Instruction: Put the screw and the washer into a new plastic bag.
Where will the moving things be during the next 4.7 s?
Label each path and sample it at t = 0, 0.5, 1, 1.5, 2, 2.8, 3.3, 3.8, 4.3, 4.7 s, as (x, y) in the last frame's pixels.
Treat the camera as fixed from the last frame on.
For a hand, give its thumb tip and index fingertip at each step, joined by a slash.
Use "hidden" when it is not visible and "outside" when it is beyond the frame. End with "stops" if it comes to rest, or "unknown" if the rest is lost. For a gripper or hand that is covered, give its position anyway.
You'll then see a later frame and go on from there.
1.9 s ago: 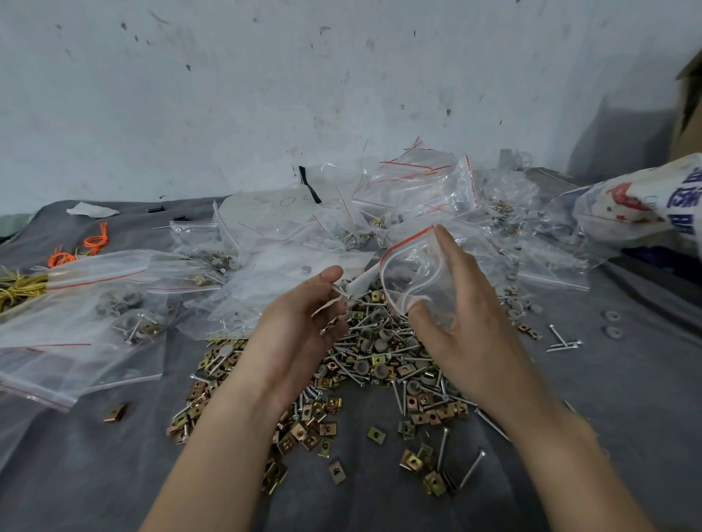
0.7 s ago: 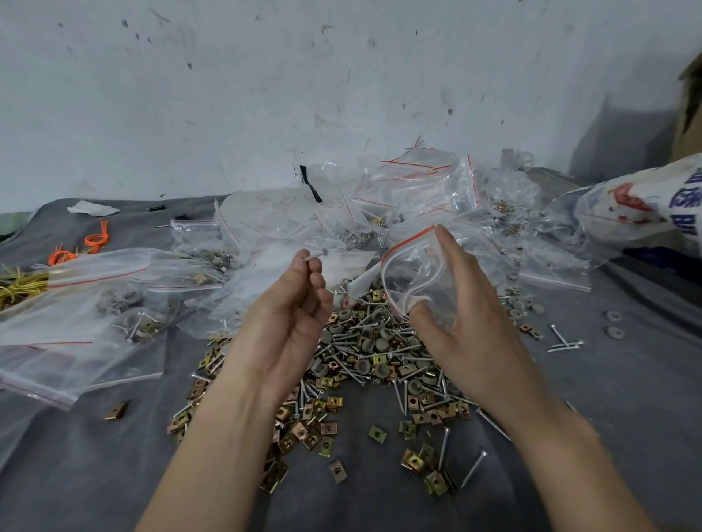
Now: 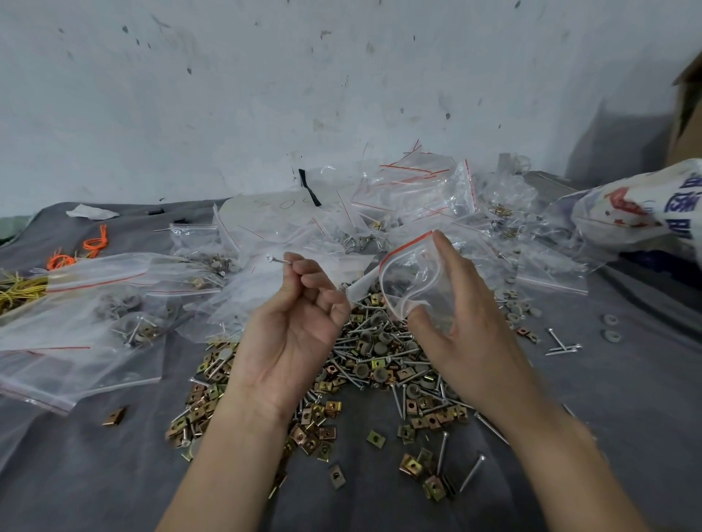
clear zip bag with red stripe: (419, 289) (419, 291) (425, 289) (477, 270) (494, 273) (491, 256) (473, 271) stops
long silver screw: (280, 261) (362, 228) hidden hidden hidden hidden hidden hidden hidden hidden
long silver screw: hidden hidden hidden hidden hidden (333, 304) (318, 287) (295, 270) (284, 275) (295, 272)
left hand: (306, 264)/(306, 252) (335, 220)/(350, 216) (324, 257)/(336, 253) (343, 336)/(344, 324) (338, 341)/(344, 321) (341, 301)/(348, 303) (327, 297)/(332, 281) (303, 286)/(311, 276) (296, 288)/(300, 279) (296, 282)/(299, 266)
right hand: (411, 306)/(432, 234) (405, 309)/(435, 231) (414, 306)/(442, 231) (452, 261)/(490, 197) (520, 227)/(488, 220) (476, 242)/(498, 199) (457, 260)/(494, 201) (450, 262)/(483, 203) stops

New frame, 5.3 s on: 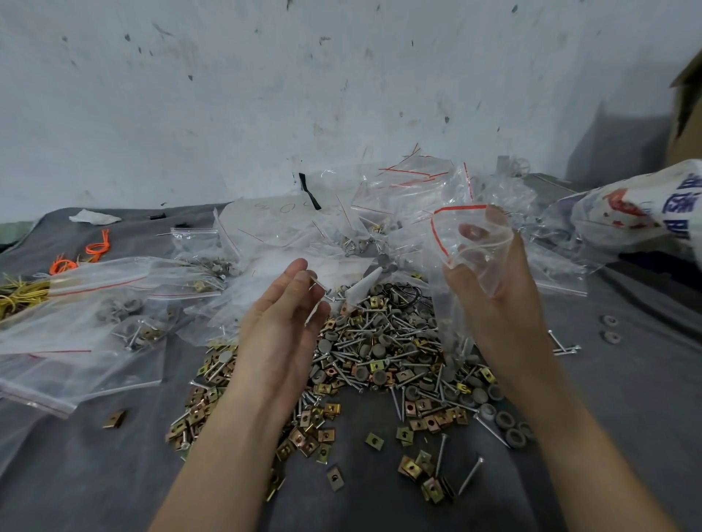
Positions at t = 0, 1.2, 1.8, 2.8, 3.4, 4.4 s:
clear zip bag with red stripe: (464, 272) (460, 273) (441, 279) (450, 273) stops
long silver screw: (319, 284) (287, 259) (340, 220) hidden hidden hidden
left hand: (311, 277)/(311, 260) (289, 277)/(297, 266) (315, 208)/(319, 201) (342, 318)/(347, 315) (346, 341)/(360, 319) (336, 285)/(346, 280)
right hand: (454, 264)/(474, 208) (447, 266)/(475, 206) (422, 282)/(464, 208) (434, 271)/(476, 203) stops

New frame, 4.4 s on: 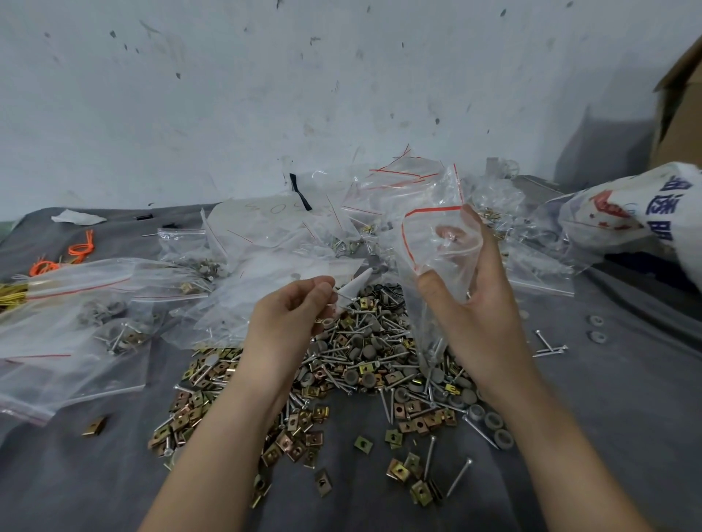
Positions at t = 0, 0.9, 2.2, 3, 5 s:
clear zip bag with red stripe: (438, 274) (437, 273) (438, 275) (434, 275) (478, 296)
long silver screw: (341, 293) (315, 274) (318, 274) (305, 268) hidden
left hand: (325, 286)/(335, 282) (327, 290)/(333, 285) (318, 270)/(318, 262) (311, 274)/(320, 277) (346, 350)/(351, 338)
right hand: (420, 271)/(460, 207) (419, 271)/(460, 207) (430, 275)/(462, 207) (422, 277)/(454, 209) (506, 241)/(462, 236)

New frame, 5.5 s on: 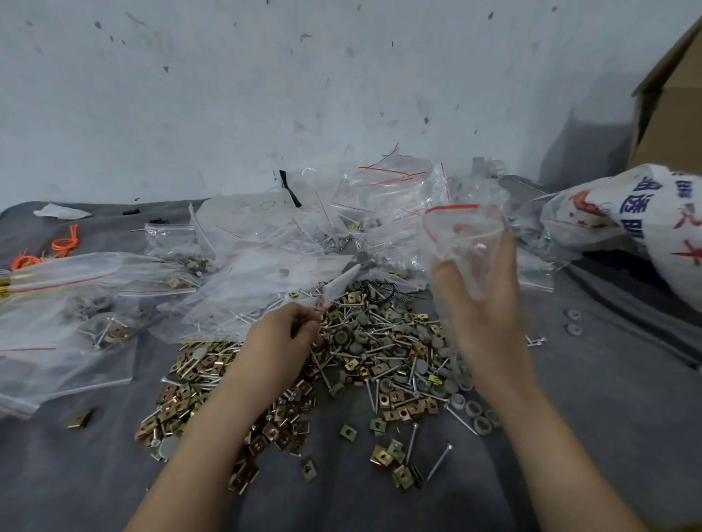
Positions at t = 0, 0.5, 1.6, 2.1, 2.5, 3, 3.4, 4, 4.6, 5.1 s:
clear zip bag with red stripe: (463, 272) (439, 274) (425, 268) (421, 267) (416, 267) (411, 265) (414, 266) (410, 269) (403, 275) (421, 283)
long silver screw: hidden hidden (323, 267) (335, 277) (335, 287) (306, 306) (299, 276) (307, 259) (372, 223) hidden
left hand: (312, 319)/(320, 317) (309, 304)/(314, 305) (331, 278)/(338, 270) (329, 288)/(339, 276) (326, 294)/(336, 285) (309, 307)/(320, 296) (307, 276)/(318, 256) (314, 274)/(326, 268) (356, 203)/(369, 199) (343, 265)/(349, 262)
right hand: (437, 253)/(478, 205) (419, 276)/(466, 209) (410, 274)/(454, 209) (407, 275)/(448, 210) (403, 275)/(442, 209) (396, 273)/(436, 208) (403, 278)/(440, 208) (396, 282)/(433, 209) (385, 292)/(433, 205) (428, 238)/(424, 211)

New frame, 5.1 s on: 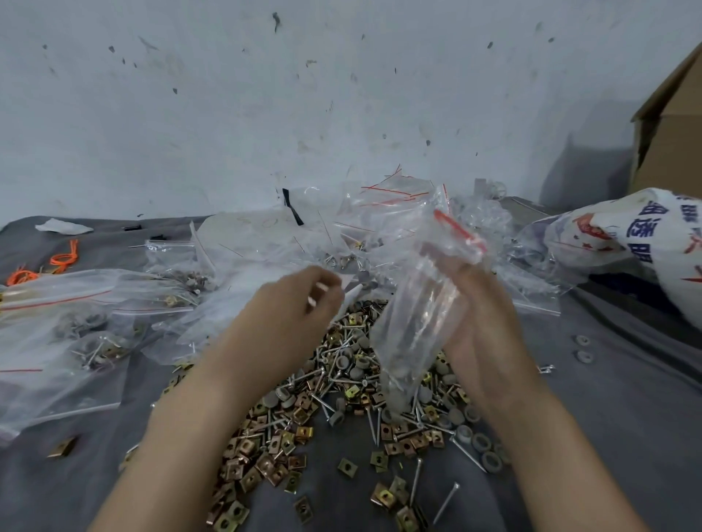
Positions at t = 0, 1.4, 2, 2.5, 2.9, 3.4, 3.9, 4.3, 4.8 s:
clear zip bag with red stripe: (426, 307) (487, 296) (447, 290) (416, 293) (408, 293) (407, 294) (407, 293) (404, 294) (366, 306)
brass square clip washer: hidden hidden hidden hidden hidden hidden hidden (301, 350) (324, 285)
left hand: (345, 288)/(351, 284) (341, 370)/(351, 359) (320, 364)/(332, 355) (310, 354)/(322, 356) (306, 362)/(309, 366) (271, 359)/(292, 357) (288, 381)/(292, 385) (298, 349)/(304, 349) (318, 291)/(321, 261)
right hand: (434, 261)/(429, 233) (501, 248)/(473, 233) (421, 297)/(480, 219) (397, 309)/(441, 227) (389, 312)/(431, 229) (388, 310)/(428, 230) (388, 309)/(429, 229) (384, 312)/(424, 230) (339, 338)/(379, 243)

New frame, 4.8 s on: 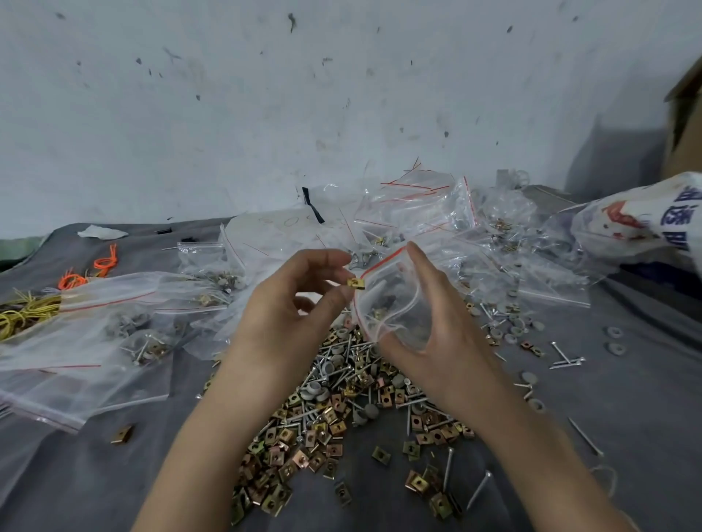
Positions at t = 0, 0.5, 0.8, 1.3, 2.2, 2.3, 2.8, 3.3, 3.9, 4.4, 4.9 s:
clear zip bag with red stripe: (395, 303) (403, 301) (412, 294) (412, 295) (412, 294) (412, 295) (411, 294) (411, 294) (413, 293) (381, 314) (374, 343)
brass square clip washer: hidden hidden hidden hidden hidden hidden hidden hidden hidden (333, 322) (349, 323)
left hand: (350, 289)/(352, 261) (311, 260)/(313, 233) (263, 366)/(271, 363) (298, 386)/(299, 388) (286, 363)/(299, 365) (294, 362)/(302, 353) (304, 367)/(308, 363) (320, 381)/(316, 377) (319, 352)/(333, 355) (324, 323)/(339, 314) (339, 323)/(348, 304)
right hand: (370, 333)/(406, 241) (385, 327)/(416, 239) (397, 321)/(427, 235) (395, 321)/(427, 236) (398, 317)/(427, 235) (398, 318)/(426, 236) (397, 316)/(427, 235) (398, 315)/(426, 236) (401, 312)/(431, 234) (387, 328)/(365, 293) (362, 330)/(354, 315)

